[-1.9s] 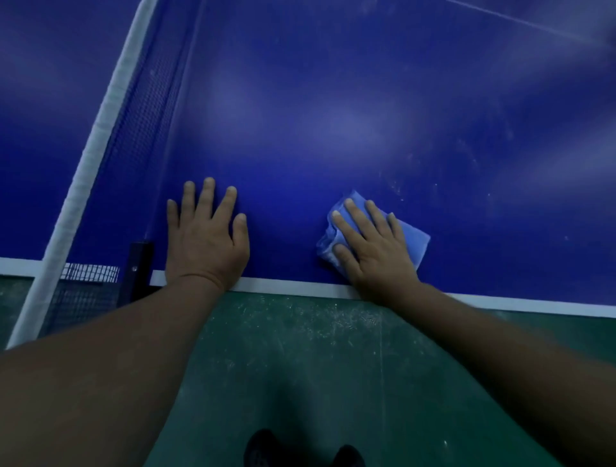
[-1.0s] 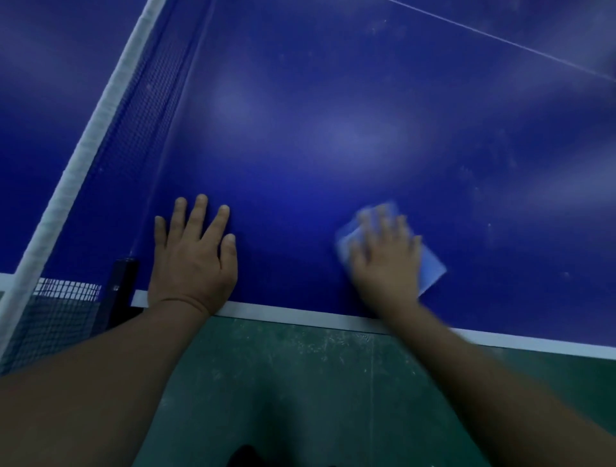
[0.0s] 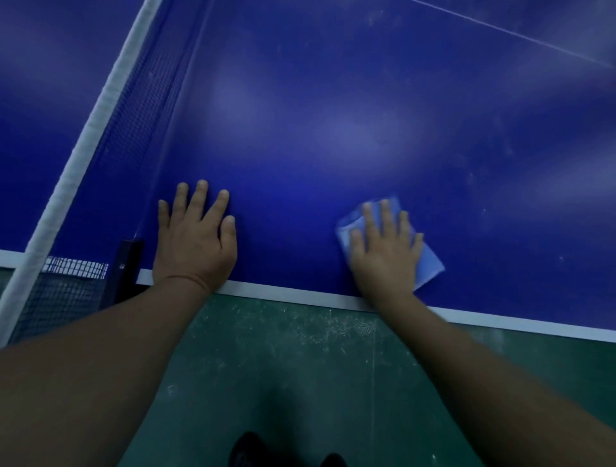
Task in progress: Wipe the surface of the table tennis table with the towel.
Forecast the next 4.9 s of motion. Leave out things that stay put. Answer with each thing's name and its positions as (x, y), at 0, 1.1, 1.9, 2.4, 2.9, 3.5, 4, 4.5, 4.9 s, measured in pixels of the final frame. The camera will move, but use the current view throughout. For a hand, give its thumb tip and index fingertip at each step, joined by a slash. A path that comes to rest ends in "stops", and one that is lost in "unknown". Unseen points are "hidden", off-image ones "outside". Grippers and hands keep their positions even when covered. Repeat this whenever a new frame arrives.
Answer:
folded blue towel: (388, 247) (250, 49) (294, 80) (319, 64) (329, 76) (317, 168) (345, 213) (334, 248) (367, 173)
left hand: (228, 216)/(218, 188) (220, 218)/(209, 193) (226, 217)/(215, 196) (232, 154)/(214, 135) (233, 156)/(219, 138) (236, 158)/(228, 140) (238, 164)/(225, 137) (235, 159)/(225, 136) (240, 161)/(227, 137)
right hand: (358, 228)/(370, 202) (211, 39)/(216, 24) (271, 97)/(257, 75) (291, 68)/(284, 46) (298, 82)/(294, 58) (281, 173)/(282, 143) (311, 209)/(318, 180) (306, 268)/(287, 237) (339, 183)/(333, 161)

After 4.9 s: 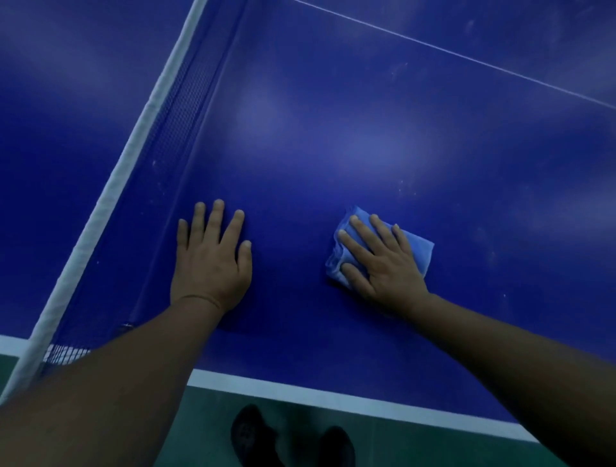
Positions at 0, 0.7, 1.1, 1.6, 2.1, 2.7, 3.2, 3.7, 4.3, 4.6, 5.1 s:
folded blue towel: (378, 253) (390, 107) (366, 91) (327, 83) (283, 24) (275, 50) (309, 22) (266, 50) (280, 18) (352, 35) (347, 41)
left hand: (244, 240)/(233, 208) (259, 156)/(240, 133) (259, 157)/(246, 140) (259, 160)/(247, 146) (258, 163)/(246, 146) (257, 163)/(246, 151) (257, 162)/(246, 152) (255, 150)/(245, 153) (255, 148)/(243, 148) (259, 148)/(244, 148) (257, 160)/(243, 146)
right hand: (347, 263)/(343, 233) (361, 103)/(362, 84) (338, 93)/(334, 77) (294, 88)/(295, 65) (247, 21)/outside (246, 58)/(242, 34) (278, 18)/outside (236, 62)/(234, 52) (247, 4)/outside (325, 13)/(337, 2) (322, 28)/(327, 11)

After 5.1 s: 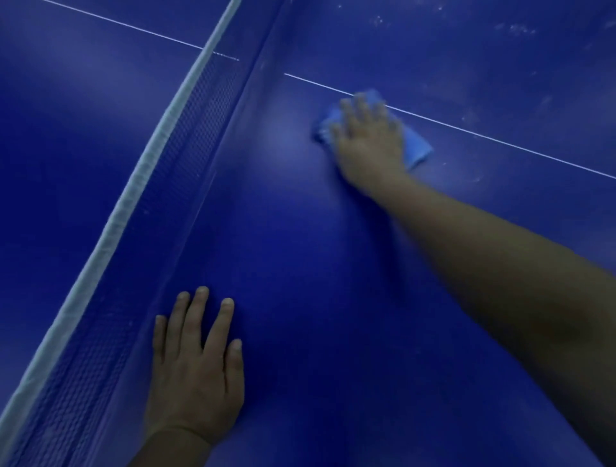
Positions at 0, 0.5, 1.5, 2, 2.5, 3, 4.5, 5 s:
folded blue towel: (373, 141) (410, 160) (489, 181) (509, 182) (505, 188) (457, 229) outside outside
left hand: (233, 338)/(221, 302) (237, 339)/(222, 302) (241, 339)/(221, 302) (239, 340)/(220, 302) (239, 340)/(223, 301) (240, 341)/(222, 299) outside/(267, 452) outside
right hand: (340, 128)/(350, 101) (374, 152)/(387, 124) (458, 160)/(471, 136) (473, 159)/(489, 135) (474, 162)/(488, 138) (416, 226)/(418, 189) outside/(517, 460) outside

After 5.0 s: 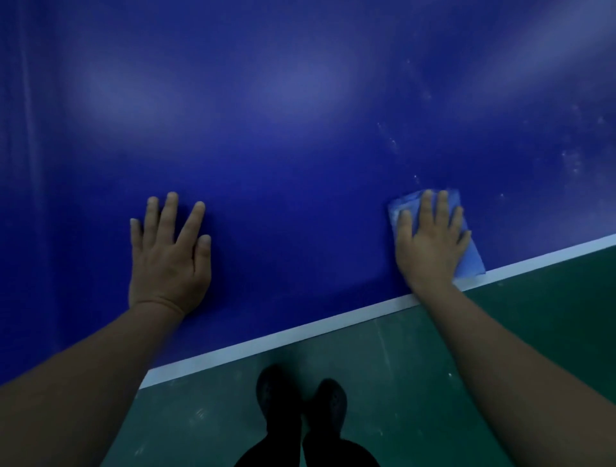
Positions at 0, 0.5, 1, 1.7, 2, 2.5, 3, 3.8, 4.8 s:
folded blue towel: (436, 238) (463, 255) (392, 202) (335, 45) outside outside outside outside outside
left hand: (204, 236)/(193, 202) (205, 237)/(197, 209) (211, 225)/(192, 198) (273, 79)/(247, 62) (271, 84)/(250, 73) (272, 87)/(250, 78) (272, 85)/(250, 78) (275, 79)/(252, 72) (274, 84)/(252, 76)
right hand: (408, 213)/(433, 194) (437, 230)/(460, 212) (359, 217)/(353, 187) (314, 59)/(298, 42) outside outside outside outside outside

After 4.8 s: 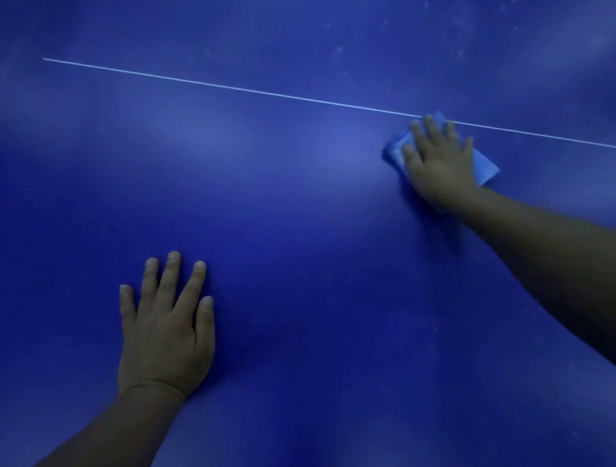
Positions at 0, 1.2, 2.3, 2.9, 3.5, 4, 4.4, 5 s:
folded blue towel: (440, 163) (449, 271) outside outside outside (482, 384) (464, 214) (460, 160)
left hand: (203, 299)/(193, 264) (206, 300)/(191, 258) outside outside outside (399, 402)/(373, 340) (409, 320)/(385, 285) (404, 317)/(383, 274)
right hand: (405, 150)/(414, 124) (409, 270)/(409, 232) outside/(456, 447) outside outside (442, 402)/(426, 350) (433, 224)/(419, 190) (428, 147)/(434, 121)

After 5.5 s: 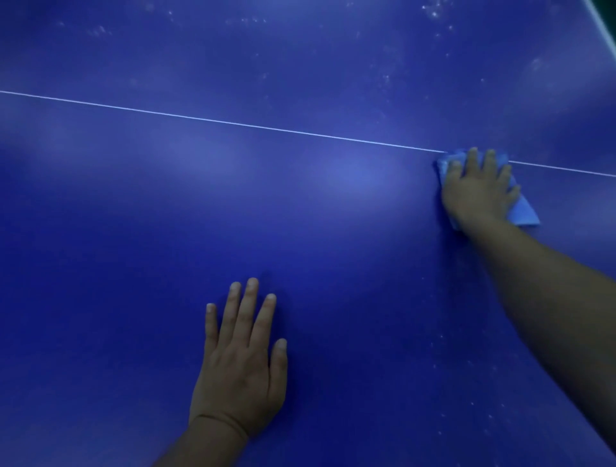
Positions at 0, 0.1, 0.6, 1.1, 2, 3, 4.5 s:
folded blue towel: (484, 192) (432, 188) (349, 198) (309, 257) (332, 293) (386, 227) outside
left hand: (280, 340)/(269, 296) (280, 337)/(268, 295) (193, 409)/(166, 359) (186, 408)/(165, 361) outside/(125, 436) outside/(123, 434) outside
right hand: (460, 162)/(481, 153) (401, 165)/(419, 148) (306, 195)/(311, 165) (282, 284)/(261, 253) (296, 315)/(287, 272) (350, 217)/(357, 187) outside/(321, 428)

